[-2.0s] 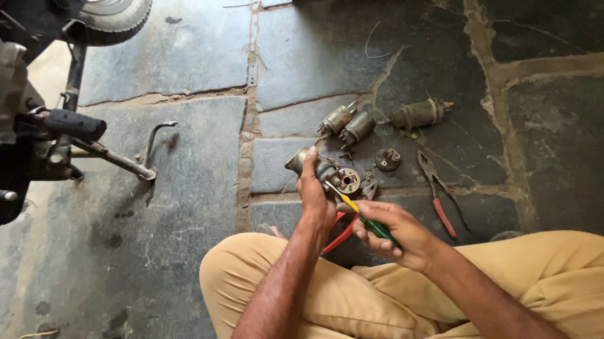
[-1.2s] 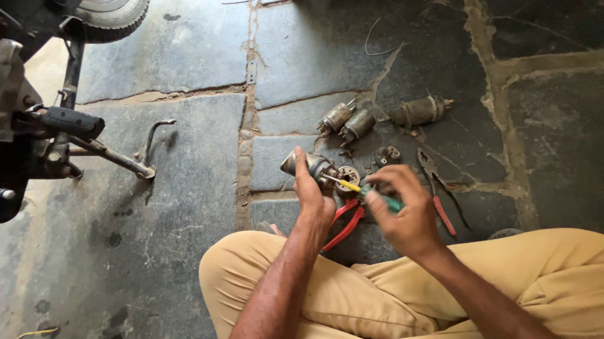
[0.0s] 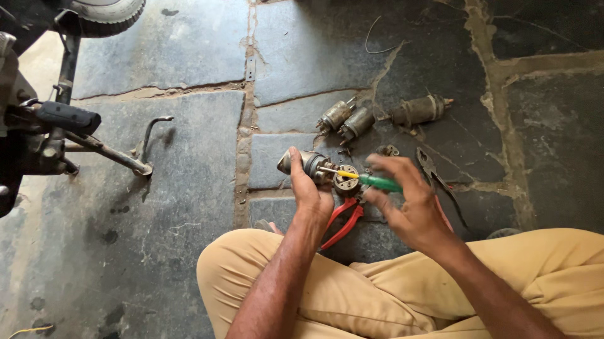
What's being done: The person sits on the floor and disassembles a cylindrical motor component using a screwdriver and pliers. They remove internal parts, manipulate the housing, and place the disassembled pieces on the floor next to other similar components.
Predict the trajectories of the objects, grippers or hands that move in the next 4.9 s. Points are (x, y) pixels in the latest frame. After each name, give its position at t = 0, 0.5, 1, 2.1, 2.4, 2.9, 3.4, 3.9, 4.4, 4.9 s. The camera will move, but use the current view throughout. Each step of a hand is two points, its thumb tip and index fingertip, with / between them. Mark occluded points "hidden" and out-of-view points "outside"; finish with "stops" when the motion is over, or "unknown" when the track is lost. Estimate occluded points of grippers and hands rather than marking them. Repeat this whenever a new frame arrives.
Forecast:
cylindrical metal starter solenoid with flange: (307, 165) (307, 162) (312, 162) (333, 156) (334, 156) (340, 153) (341, 160) (313, 157) (335, 170) (351, 173)
green and yellow screwdriver: (366, 179) (377, 171) (370, 182) (404, 179) (395, 180) (381, 182) (378, 185) (400, 172) (407, 192) (407, 191)
left hand: (290, 151)/(308, 155) (295, 148)/(310, 152) (303, 146)/(316, 151) (328, 144)/(332, 142) (332, 147)/(332, 142) (351, 154)/(337, 142) (344, 154)/(339, 147) (296, 142)/(311, 141) (333, 148)/(345, 157) (354, 157)/(360, 164)
right hand: (376, 192)/(372, 171) (381, 183)/(385, 169) (375, 189)/(377, 179) (395, 178)/(396, 169) (360, 187)/(358, 171) (364, 181)/(371, 175) (365, 184)/(372, 177) (384, 164)/(394, 165) (435, 195)/(449, 180) (437, 189)/(445, 176)

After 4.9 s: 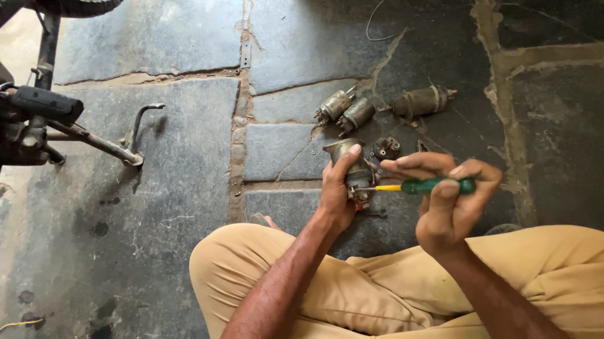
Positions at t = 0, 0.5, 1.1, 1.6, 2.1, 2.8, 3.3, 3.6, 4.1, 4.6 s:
cylindrical metal starter solenoid with flange: (351, 167) (366, 173) (382, 179) (367, 175) (384, 186) (339, 159) (339, 155) (340, 156) (341, 155) (301, 150)
green and yellow screwdriver: (413, 186) (436, 184) (420, 170) (426, 186) (420, 188) (377, 190) (395, 178) (400, 174) (400, 171) (421, 169)
left hand: (355, 150)/(360, 157) (373, 153)/(376, 163) (406, 177)/(386, 161) (361, 149)/(372, 164) (391, 165)/(392, 174) (332, 146)/(332, 143) (360, 155)/(327, 139) (366, 159)/(330, 141) (361, 153)/(328, 137) (268, 133)/(294, 128)
right hand: (447, 185)/(453, 171) (501, 158)/(479, 159) (422, 168)/(416, 160) (468, 180)/(451, 175) (479, 139)/(448, 149) (365, 180)/(368, 167) (372, 177)/(374, 179) (374, 175)/(375, 179) (376, 174)/(376, 180) (409, 156)/(404, 160)

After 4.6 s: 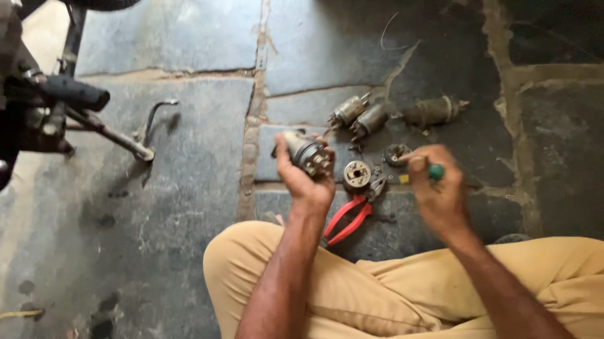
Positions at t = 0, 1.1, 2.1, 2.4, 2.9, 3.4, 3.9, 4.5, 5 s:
cylindrical metal starter solenoid with flange: (305, 153) (309, 151) (336, 157) (337, 155) (365, 174) (361, 170) (365, 168) (363, 166) (351, 157)
green and yellow screwdriver: (425, 174) (305, 204) (355, 202) (377, 198) (358, 214) (361, 201) (362, 188) hidden hidden
left hand: (273, 135)/(299, 132) (283, 133)/(310, 134) (347, 139)/(339, 134) (351, 143)/(343, 139) (378, 175)/(373, 164) (378, 167)/(372, 160) (380, 174)/(364, 150) (371, 170)/(364, 149) (366, 151)/(354, 139)
right hand: (413, 161)/(407, 165) (378, 200)/(382, 186) (401, 205)/(391, 179) (400, 204)/(386, 184) (388, 217)/(376, 200) (413, 200)/(384, 182) (383, 190)/(398, 183) (379, 185)/(397, 178) (375, 171)/(408, 172)

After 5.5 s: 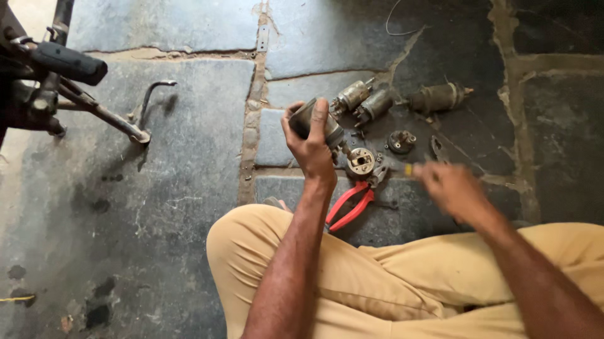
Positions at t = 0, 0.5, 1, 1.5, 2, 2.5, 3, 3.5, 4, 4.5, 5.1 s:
cylindrical metal starter solenoid with flange: (319, 126) (314, 138) (309, 137) (307, 136) (308, 137) (326, 132) (318, 142) (299, 135) (318, 149) (318, 142) (320, 132)
green and yellow screwdriver: (413, 170) (384, 225) stops
dark steel pliers with one red grip: (439, 153) (432, 175) (383, 185) (349, 200) (345, 200) (367, 200) (344, 199) (436, 208) (457, 182) (470, 175) (372, 202)
left hand: (318, 104)/(305, 102) (292, 114)/(310, 111) (283, 116)/(302, 110) (276, 118)/(305, 105) (276, 118)/(305, 102) (326, 113)/(323, 109) (315, 109)/(317, 112) (273, 108)/(282, 115) (294, 119)/(309, 126) (288, 114)/(313, 122) (280, 115)/(318, 105)
right hand: (410, 173)/(416, 178) (425, 195)/(450, 171) (398, 220)/(394, 214) (377, 216)/(354, 227) (375, 220)/(355, 229) (386, 219)/(379, 229) (372, 221)/(365, 238) (445, 245)/(440, 260) (465, 197)/(472, 197) (483, 190)/(487, 189) (402, 224)/(380, 244)

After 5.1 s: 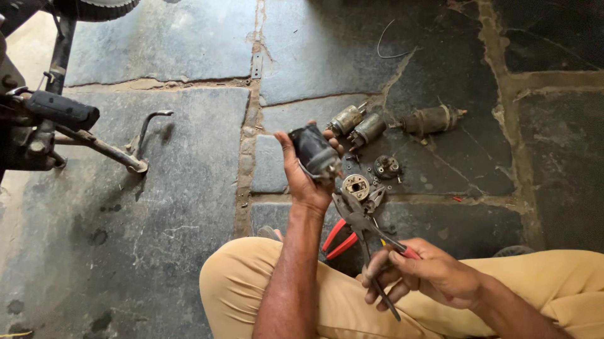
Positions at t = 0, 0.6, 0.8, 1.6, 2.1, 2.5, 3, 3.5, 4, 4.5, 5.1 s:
cylindrical metal starter solenoid with flange: (314, 153) (329, 154) (332, 153) (314, 159) (289, 162) (294, 167) (309, 181) (370, 191) (421, 200) (392, 193) (375, 189)
dark steel pliers with one red grip: (364, 232) (371, 215) (373, 212) (376, 210) (428, 209) (445, 206) (455, 209) (502, 197) stops
left hand: (273, 136)/(313, 125) (291, 132)/(327, 119) (303, 131)/(325, 115) (315, 135)/(305, 135) (261, 135)/(276, 138) (266, 139)/(291, 135) (287, 155)/(313, 162) (350, 171)/(376, 178) (401, 208)/(396, 179) (401, 209)/(385, 175) (373, 200)/(370, 169)
right hand: (396, 254)/(375, 272) (391, 240)/(380, 252) (390, 237)/(384, 252) (398, 234)/(395, 203) (432, 238)/(432, 235) (449, 214)/(458, 201) (453, 221)/(475, 182) (370, 225)/(390, 173) (429, 222)/(429, 181) (416, 200)/(421, 176) (399, 198)/(396, 186)

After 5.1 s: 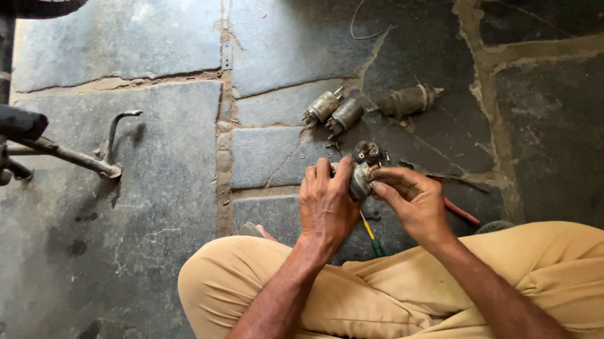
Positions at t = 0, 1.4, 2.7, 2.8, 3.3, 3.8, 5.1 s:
cylindrical metal starter solenoid with flange: (356, 179) (291, 150) (317, 152) (320, 153) (322, 156) (326, 158) (312, 147)
dark steel pliers with one red grip: (444, 186) (429, 181) (365, 203) (362, 201) (361, 197) (365, 198) (376, 186)
left hand: (354, 190)/(349, 159) (324, 152)/(302, 139) (305, 151)/(324, 132) (306, 150)/(325, 131) (315, 151)/(330, 135) (319, 149)/(334, 137) (306, 142)/(320, 125)
right hand: (380, 186)/(377, 174) (435, 210)/(443, 176) (384, 224)/(369, 231) (381, 221)/(368, 229) (383, 212)/(372, 226) (389, 211)/(378, 227) (405, 203)/(394, 223)

